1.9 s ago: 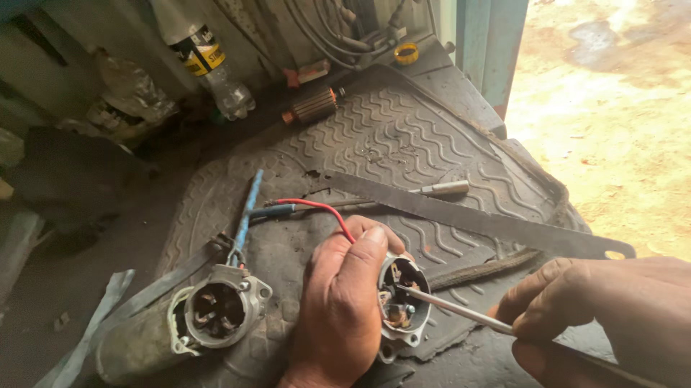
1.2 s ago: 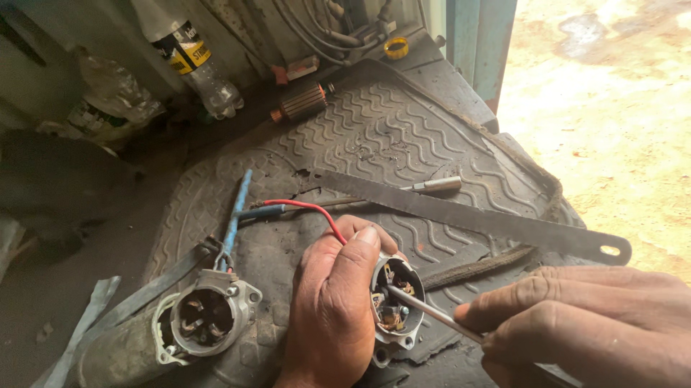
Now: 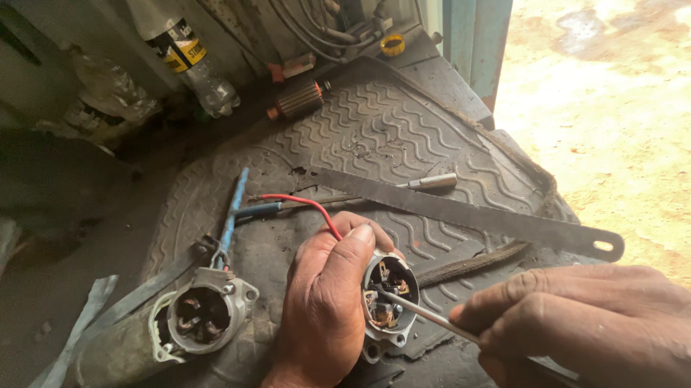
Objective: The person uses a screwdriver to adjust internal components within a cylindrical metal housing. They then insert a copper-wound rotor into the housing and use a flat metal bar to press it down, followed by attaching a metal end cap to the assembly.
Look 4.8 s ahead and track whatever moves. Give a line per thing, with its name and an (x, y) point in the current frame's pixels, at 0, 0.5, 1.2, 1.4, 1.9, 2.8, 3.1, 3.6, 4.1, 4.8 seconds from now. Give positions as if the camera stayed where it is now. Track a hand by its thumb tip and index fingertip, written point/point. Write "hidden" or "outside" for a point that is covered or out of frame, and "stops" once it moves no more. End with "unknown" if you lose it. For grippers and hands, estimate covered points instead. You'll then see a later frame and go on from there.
cylindrical metal housing with red wire: (384, 296) (382, 297) (377, 298) (377, 298) (378, 291) (380, 292) (377, 291) (346, 277) (322, 269) (326, 264)
long screwdriver with green handle: (534, 362) (533, 362) (555, 343) (558, 343) (562, 345) (576, 348) (554, 336) (604, 295) (532, 254) (547, 276)
left hand: (362, 228)/(388, 253) (357, 229)/(392, 256) (360, 228)/(392, 239) (358, 228)/(384, 235) (358, 222)/(381, 229) (357, 223)/(381, 235) (359, 225)/(379, 238) (312, 218)/(334, 227) (298, 214)/(308, 207) (305, 206)/(329, 203)
right hand: (478, 365)/(501, 352) (479, 360)/(494, 346) (489, 347)/(498, 330) (489, 349)/(499, 329) (477, 334)/(491, 322) (482, 335)/(498, 319) (478, 323)/(491, 311) (388, 298)/(391, 281) (383, 263)/(376, 258) (408, 277)/(400, 269)

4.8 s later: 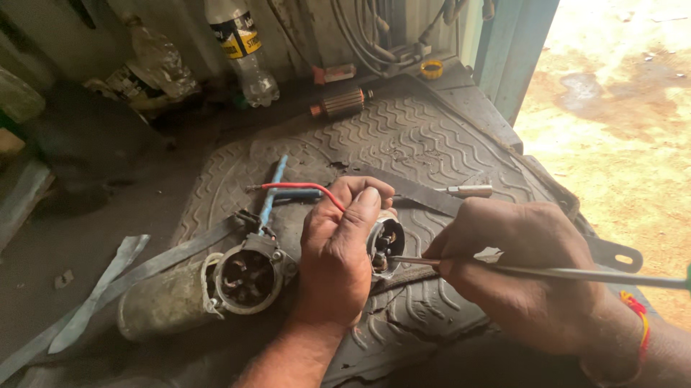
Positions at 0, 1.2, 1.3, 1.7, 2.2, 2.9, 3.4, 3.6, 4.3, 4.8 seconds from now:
cylindrical metal housing with red wire: (381, 246) (375, 248) (376, 247) (376, 249) (378, 251) (378, 251) (380, 253) (379, 253) (366, 241) (353, 237)
long screwdriver with green handle: (578, 274) (563, 292) (564, 292) (560, 301) (555, 329) (563, 292) (565, 296) (566, 296) (586, 284) (468, 348)
left hand: (370, 193)/(389, 194) (357, 196)/(382, 193) (357, 196)/(381, 194) (359, 196)/(384, 195) (359, 198)/(385, 198) (361, 200)/(386, 198) (364, 202)/(390, 201) (363, 200)/(388, 199) (340, 194)/(362, 192) (332, 202)/(346, 192)
right hand: (451, 266)/(443, 259) (453, 279)/(447, 267) (452, 281)/(447, 273) (443, 289)/(449, 271) (434, 300)/(446, 294) (448, 278)/(448, 261) (442, 280)/(444, 267) (444, 278)/(445, 264) (456, 269)/(460, 258) (467, 335)/(432, 315)

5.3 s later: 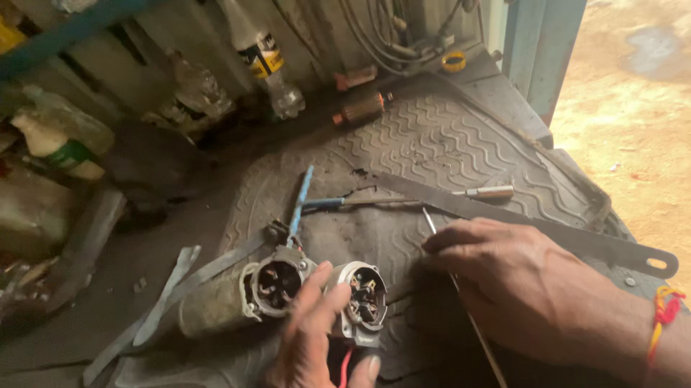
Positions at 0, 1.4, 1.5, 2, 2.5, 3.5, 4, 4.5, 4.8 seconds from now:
cylindrical metal housing with red wire: (358, 302) (418, 307) (415, 310) (406, 312) (403, 302) (405, 299) (401, 297) (400, 292) (405, 292)
flat metal hacksaw blade: (518, 223) hidden hidden (630, 216) (601, 206) (586, 234) (594, 219) (599, 195) (631, 231)
left hand: (376, 351)/(341, 284) (461, 364)/(416, 251) (453, 364)/(412, 255) (440, 366)/(409, 257) (449, 360)/(406, 260) (446, 360)/(407, 257) (440, 355)/(410, 255) (444, 353)/(408, 250) (446, 352)/(414, 247)
right hand: (470, 289)/(434, 268) (552, 207)/(549, 201) (576, 204)/(573, 196) (540, 269)/(535, 258) (481, 266)/(469, 248) (432, 262)/(431, 253) (445, 262)/(445, 256) (435, 261)/(436, 258) (429, 262)/(428, 255)

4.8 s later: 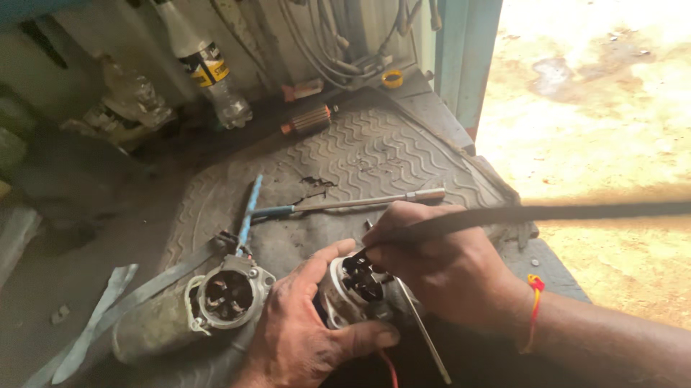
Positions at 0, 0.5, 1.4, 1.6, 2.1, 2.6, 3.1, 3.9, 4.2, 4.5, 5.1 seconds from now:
cylindrical metal housing with red wire: (354, 289) (356, 290) (357, 292) (356, 290) (356, 290) (338, 284) (357, 256) (382, 256) (385, 256) (381, 252) (380, 253)
flat metal hacksaw blade: (529, 213) (531, 199) (532, 230) (530, 223) (532, 224) (564, 170) (440, 171) (440, 254) (644, 297) (614, 272) (629, 265)
left hand: (393, 340)/(361, 246) (391, 341)/(359, 250) (402, 339)/(369, 243) (396, 340)/(363, 249) (396, 340)/(362, 246) (343, 305)/(346, 252) (361, 194)/(382, 222) (395, 185)/(392, 220) stops
right hand: (375, 257)/(374, 250) (372, 254)/(371, 248) (376, 264)/(373, 257) (375, 261)/(371, 256) (372, 261)/(372, 255) (421, 199)/(416, 193) (473, 212)/(443, 187) (453, 261)/(428, 240) (439, 270)/(415, 252) (432, 263)/(410, 246) (431, 271)/(417, 265)

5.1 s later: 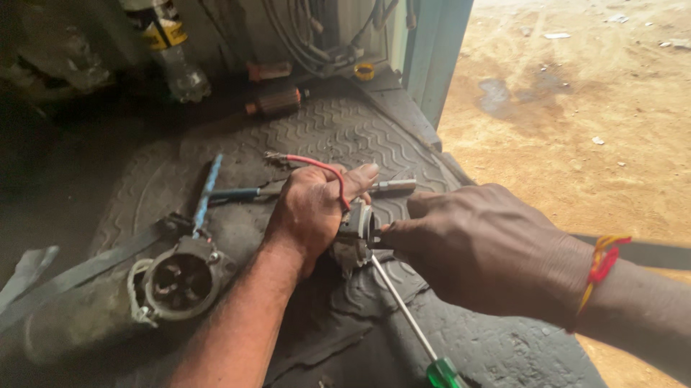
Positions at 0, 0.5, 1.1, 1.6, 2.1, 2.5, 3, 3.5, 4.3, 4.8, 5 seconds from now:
cylindrical metal housing with red wire: (352, 236) (355, 238) (360, 246) (327, 250) (331, 237) (346, 239) (342, 235) (340, 237) (344, 244) (339, 239) (340, 236)
flat metal hacksaw blade: (583, 245) (641, 252) hidden hidden (636, 299) (570, 260) (552, 253) (548, 279) (555, 243) (541, 229) (550, 213)
left hand: (371, 168)/(362, 202) (376, 172)/(360, 206) (386, 181)/(360, 221) (354, 180)/(349, 216) (305, 150)/(352, 190) (334, 153)/(357, 197) (328, 147)/(355, 197) (331, 148)/(355, 196) stops
right hand: (405, 253)/(389, 249) (409, 254)/(394, 256) (402, 262)/(391, 256) (447, 247)/(412, 231) (416, 268)/(377, 259) (398, 268)/(364, 258) (395, 253)/(365, 245) (395, 268)/(359, 251) (392, 266)/(363, 264) (382, 261)/(353, 258) (377, 249)/(356, 254)

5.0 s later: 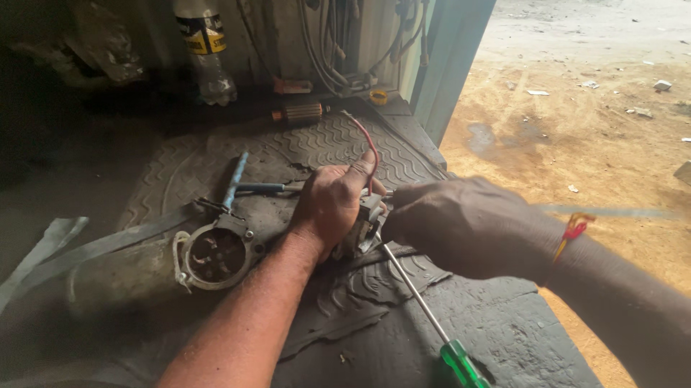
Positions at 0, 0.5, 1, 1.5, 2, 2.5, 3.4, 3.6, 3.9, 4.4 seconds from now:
cylindrical metal housing with red wire: (364, 224) (364, 232) (358, 222) (361, 224) (335, 197) (345, 216) (357, 233) (362, 231) (365, 220) (345, 223)
long screwdriver with green handle: (428, 311) (428, 311) (428, 311) (411, 323) (435, 247) hidden hidden hidden hidden (380, 196)
flat metal hacksaw blade: (540, 210) (541, 211) (561, 256) (480, 258) (430, 259) (467, 198) (456, 179) (455, 179) (458, 179) (460, 184)
left hand: (367, 152)/(381, 195) (372, 162)/(384, 200) (359, 150)/(381, 188) (352, 149)/(381, 190) (304, 94)/(361, 153) (326, 116)/(373, 172) (344, 149)/(376, 192) (358, 152)/(381, 195) (361, 153)/(394, 186) (337, 157)/(361, 186)
right hand: (401, 232)/(381, 237) (406, 235)/(384, 239) (428, 242)/(410, 232) (454, 373)/(429, 347) (463, 252)/(449, 247) (385, 253)/(367, 231) (376, 181)/(367, 145) (377, 181)/(374, 154) (364, 187)/(375, 145) (369, 175)/(376, 146)

